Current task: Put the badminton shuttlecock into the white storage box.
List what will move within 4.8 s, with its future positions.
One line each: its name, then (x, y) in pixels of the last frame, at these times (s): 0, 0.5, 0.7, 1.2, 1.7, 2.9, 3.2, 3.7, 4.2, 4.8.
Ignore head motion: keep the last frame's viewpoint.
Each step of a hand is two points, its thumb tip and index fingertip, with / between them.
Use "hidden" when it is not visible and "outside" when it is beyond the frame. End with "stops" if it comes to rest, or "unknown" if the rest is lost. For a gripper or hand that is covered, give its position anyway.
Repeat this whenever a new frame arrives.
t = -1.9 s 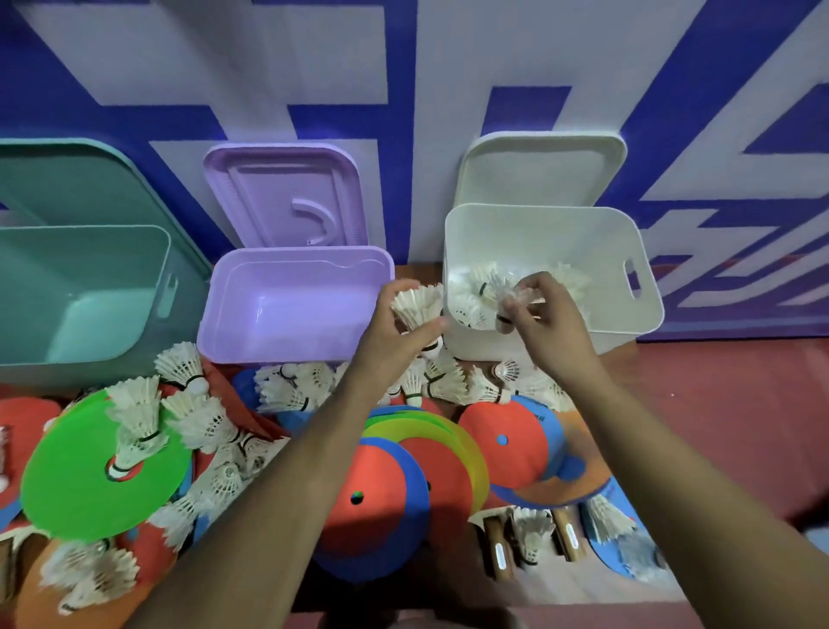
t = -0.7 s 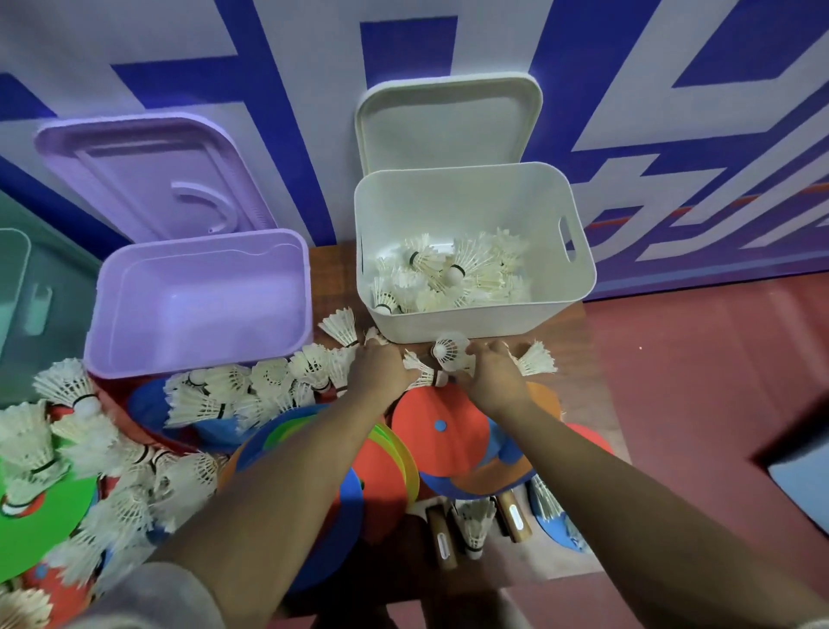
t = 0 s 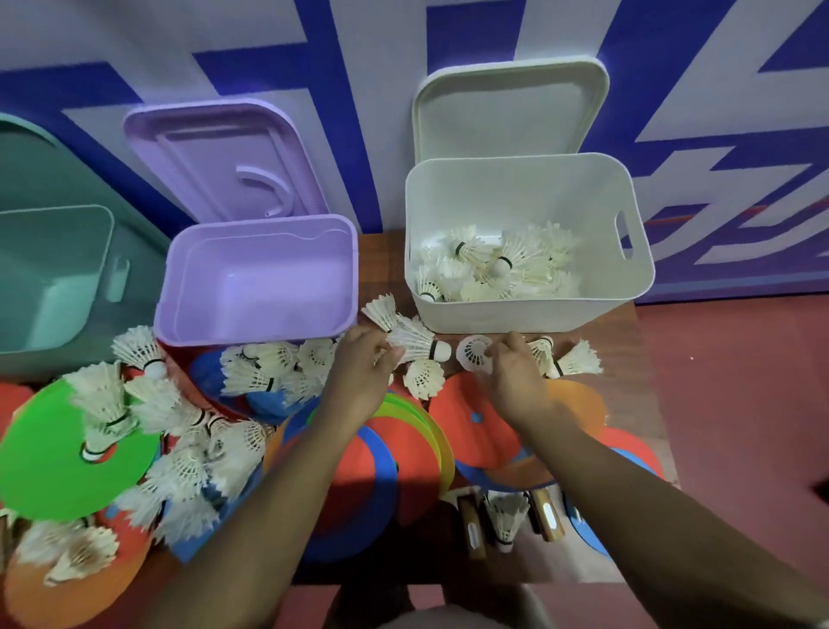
white shuttlecock: (417, 342) (434, 240) (473, 240) (438, 249) (438, 249) hidden hidden hidden hidden hidden
white shuttlecock: (475, 353) (521, 263) (517, 242) (518, 263) hidden hidden hidden hidden hidden hidden
pair of white shuttlecocks: hidden (414, 364) (414, 364) (414, 364) (382, 344) (466, 247) (468, 260) hidden hidden hidden
white shuttlecock: (424, 379) (424, 379) (424, 379) (424, 379) (436, 347) (533, 248) (509, 249) stops
left hand: (400, 346)/(392, 356) (429, 246)/(419, 254) (457, 229)/(444, 232) (369, 363)/(375, 360) (383, 338)/(366, 329) (442, 230)/(440, 237) (434, 264)/(439, 249) (419, 348)/(405, 328) (413, 353)/(397, 335) (429, 368)/(415, 329)
right hand: (483, 375)/(492, 365) (549, 284)/(541, 287) (541, 253)/(532, 249) (482, 370)/(488, 370) (443, 358)/(458, 360) (549, 253)/(548, 258) (554, 281)/(561, 258) (526, 357)/(540, 341) (520, 360)/(522, 353) (531, 359)/(538, 354)

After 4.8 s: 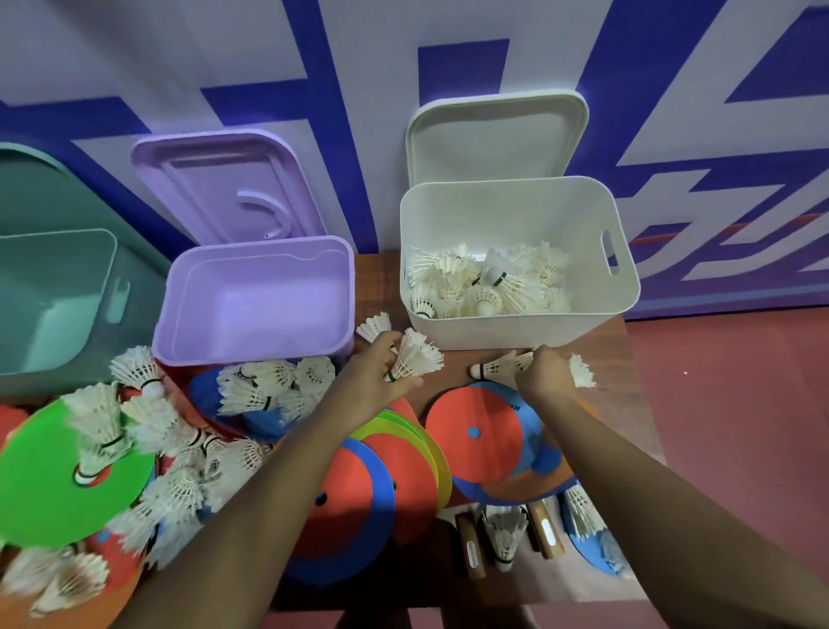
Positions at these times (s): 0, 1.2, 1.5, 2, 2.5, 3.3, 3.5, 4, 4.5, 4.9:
bunch of white shuttlecocks: (413, 357) (512, 361) (501, 371) (498, 376) (483, 382) (439, 370) (433, 360) (480, 309) (480, 285) (462, 283)
white shuttlecock: (579, 372) (579, 372) (574, 380) (590, 355) (530, 374) hidden hidden hidden hidden hidden
white shuttlecock: hidden hidden hidden hidden hidden (500, 365) (501, 370) (536, 300) hidden hidden
left hand: (424, 383)/(409, 345) (538, 384)/(525, 348) (522, 393)/(511, 355) (522, 403)/(506, 360) (507, 411)/(495, 371) (463, 392)/(449, 354) (460, 385)/(445, 345) (506, 342)/(494, 287) (458, 295)/(469, 264) (419, 285)/(431, 253)
right hand: (524, 373)/(531, 368) (595, 348)/(596, 341) (590, 386)/(587, 378) (614, 361)/(616, 368) (532, 381)/(528, 385) (528, 371)/(528, 383) (532, 376)/(537, 390) (552, 315)/(556, 326) (543, 287)/(519, 269) (524, 295)/(505, 250)

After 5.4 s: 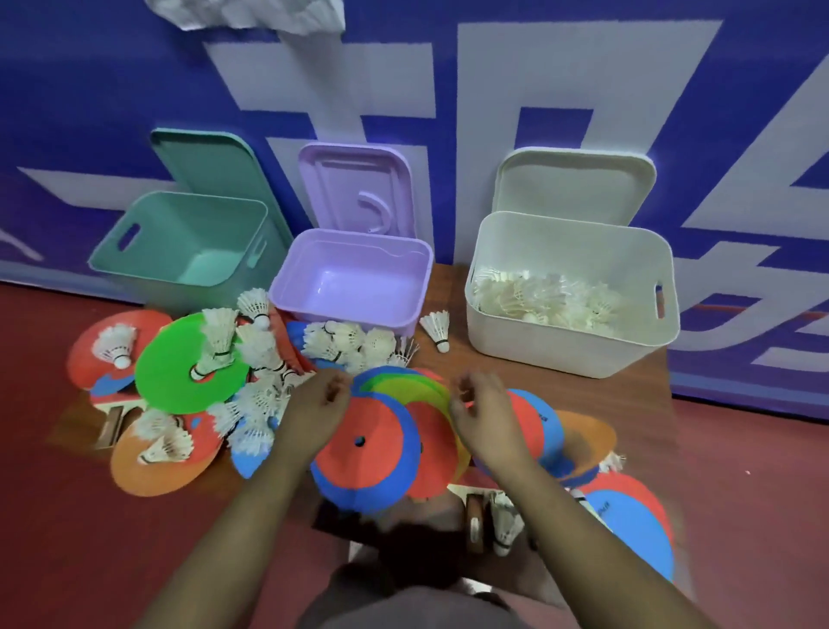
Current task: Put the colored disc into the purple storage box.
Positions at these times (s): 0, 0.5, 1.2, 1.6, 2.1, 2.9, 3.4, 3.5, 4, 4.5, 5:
small red flat disc: (359, 441) (355, 441) (352, 419) (352, 408) (347, 381) (319, 279) (313, 289) stops
blue cone disc: (382, 469) (366, 466) (363, 438) (367, 427) (355, 399) (366, 332) (350, 338) (355, 351) (336, 348) (342, 347) (335, 324)
yellow cone disc: (434, 393) (434, 393) (434, 393) (434, 393) (434, 393) (434, 393) (434, 393) (437, 395) (452, 406) (440, 378) (382, 334)
left hand: (344, 390)/(351, 391) (314, 448)/(306, 449) (299, 415)/(295, 417) (295, 408)/(292, 404) (300, 367)/(285, 372) (285, 278)/(281, 271) (303, 327)/(321, 310) (313, 343)/(334, 334) (313, 338)/(328, 327) (318, 338)/(328, 320) (318, 301)/(351, 310)
right hand: (455, 402)/(452, 390) (381, 460)/(406, 447) (362, 437)/(386, 446) (387, 419)/(424, 417) (374, 393)/(367, 385) (386, 340)/(382, 338) (378, 345)/(381, 333) (388, 349)/(386, 349) (449, 432)/(474, 428) (477, 389)/(474, 395) (439, 346)/(449, 337)

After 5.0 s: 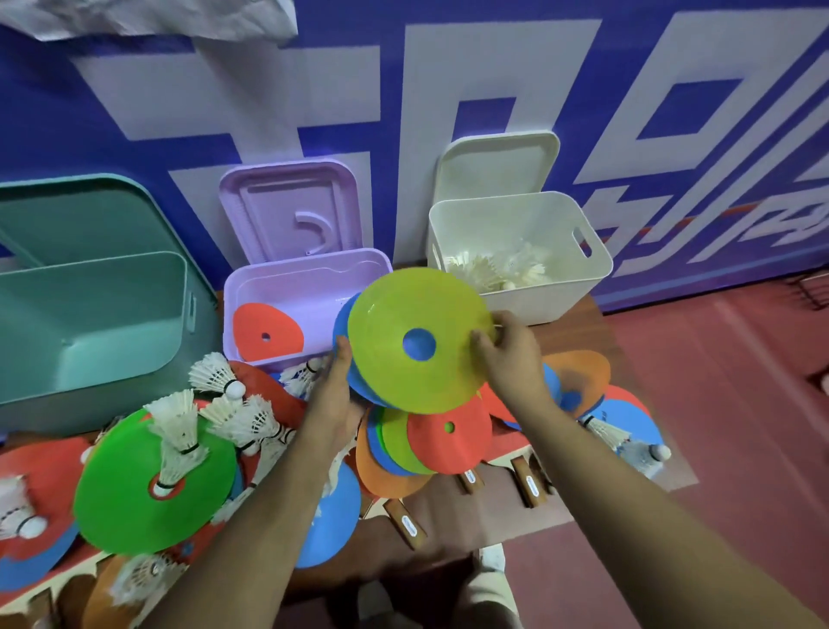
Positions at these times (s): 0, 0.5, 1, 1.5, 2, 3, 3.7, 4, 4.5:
blue cone disc: (356, 353) (352, 362) (350, 355) (355, 354) (375, 341) (356, 338) (352, 330) stops
yellow cone disc: (420, 341) (366, 372) (366, 354) (373, 353) (378, 350) (354, 321) (359, 313) hidden hidden
nested lime green and blue cone discs: (399, 441) (419, 409) (434, 379) (487, 289) (381, 337) (351, 323) (357, 340) stops
small red flat disc: (449, 429) (449, 429) (464, 403) (449, 372) stops
orange cone disc: (386, 473) (386, 473) (386, 473) (386, 473) (386, 473) (386, 473) (392, 413) (366, 357) (347, 301)
left hand: (346, 332)/(364, 332) (349, 370)/(343, 348) (346, 356)/(335, 334) (348, 344)/(339, 330) (333, 341)/(352, 330) (314, 331)/(308, 321) (361, 388)/(366, 376) (318, 358)/(319, 349) (306, 321)/(297, 311)
right hand: (479, 332)/(480, 321) (464, 374)/(472, 366) (475, 348)/(474, 351) (548, 297)/(546, 299) (451, 344)/(448, 348) (406, 309)/(401, 303) (431, 390)/(422, 381) (421, 349)/(428, 351) (379, 285)/(384, 291)

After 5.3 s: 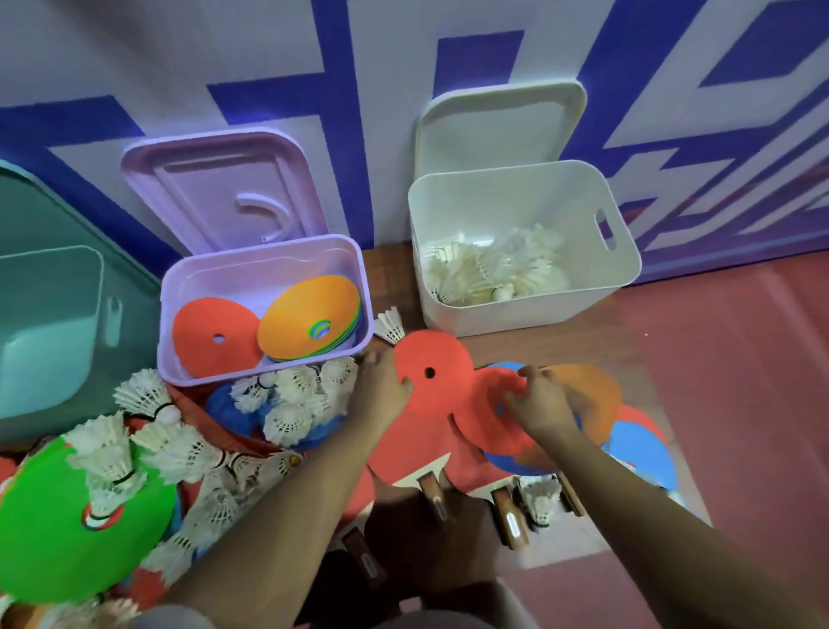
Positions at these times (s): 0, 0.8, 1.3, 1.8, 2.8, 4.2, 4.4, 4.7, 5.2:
small red flat disc: (431, 372) (421, 381) (384, 379) (357, 389) (212, 331) (180, 325) stops
stacked red and light blue flat discs: (500, 409) (497, 407) (479, 391) (369, 390) (211, 328) (230, 334) stops
bunch of white shuttlecocks: hidden hidden hidden hidden (290, 476) (295, 466) (310, 465) (282, 449) (299, 462)
left hand: (405, 381)/(395, 361) (395, 362)/(393, 362) (363, 376)/(374, 367) (299, 367)/(324, 354) (183, 321)/(166, 292) (299, 496)/(277, 457) (323, 507)/(288, 448) (299, 483)/(275, 449) (315, 479)/(294, 450)
right hand: (506, 395)/(520, 383) (513, 393)/(540, 376) (505, 365)/(513, 360) (403, 364)/(406, 360) (305, 343)/(323, 352) (317, 453)/(325, 470) (322, 458)/(328, 477) (348, 411)/(354, 395) (362, 413)/(371, 426)

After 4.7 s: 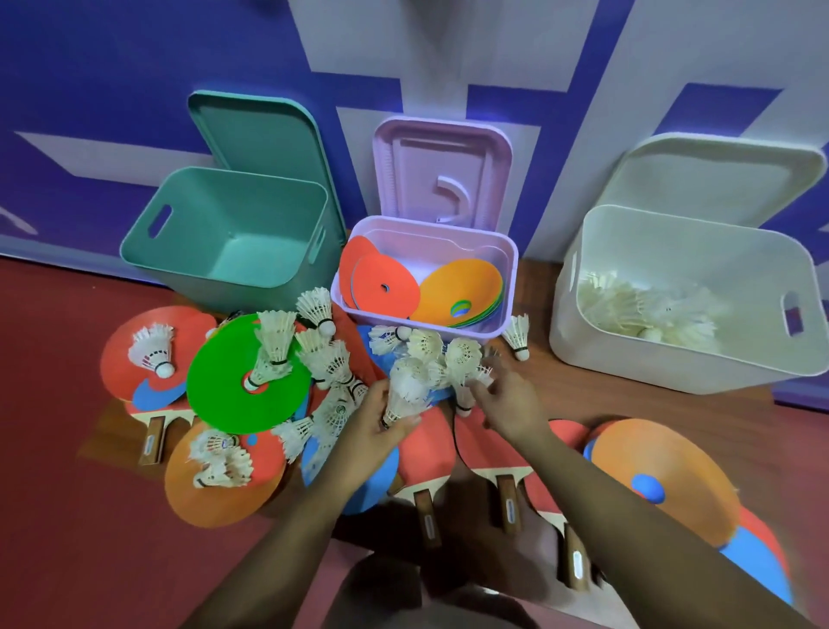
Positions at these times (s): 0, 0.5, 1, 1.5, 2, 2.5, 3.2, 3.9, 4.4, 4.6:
bunch of white shuttlecocks: (408, 389) (415, 407) (428, 424) (302, 498) (279, 493) (322, 444) (333, 444) (339, 449) (337, 440) (339, 441)
white shuttlecock: (469, 386) (468, 385) (441, 420) hidden hidden hidden hidden hidden hidden hidden
white shuttlecock: hidden hidden (331, 466) (331, 466) (325, 457) (332, 443) hidden hidden hidden hidden
white shuttlecock: hidden hidden hidden (442, 417) (442, 417) (442, 417) (431, 419) (343, 433) (358, 430) (362, 422)
left hand: (420, 419)/(406, 384) (429, 424)/(419, 393) (454, 457)/(427, 399) (318, 527)/(287, 486) (285, 524)/(268, 479) (313, 480)/(312, 425) (326, 474)/(327, 436) (346, 481)/(341, 429) (333, 456)/(328, 418) (335, 458)/(330, 419)
right hand: (471, 382)/(478, 373) (484, 389)/(489, 403) (458, 438)/(455, 456) (381, 462)/(383, 447) (346, 447)/(349, 436) (345, 438)/(359, 446) (431, 415)/(448, 407) (362, 436)/(351, 433) (427, 397)/(412, 370) (431, 403)/(429, 380)

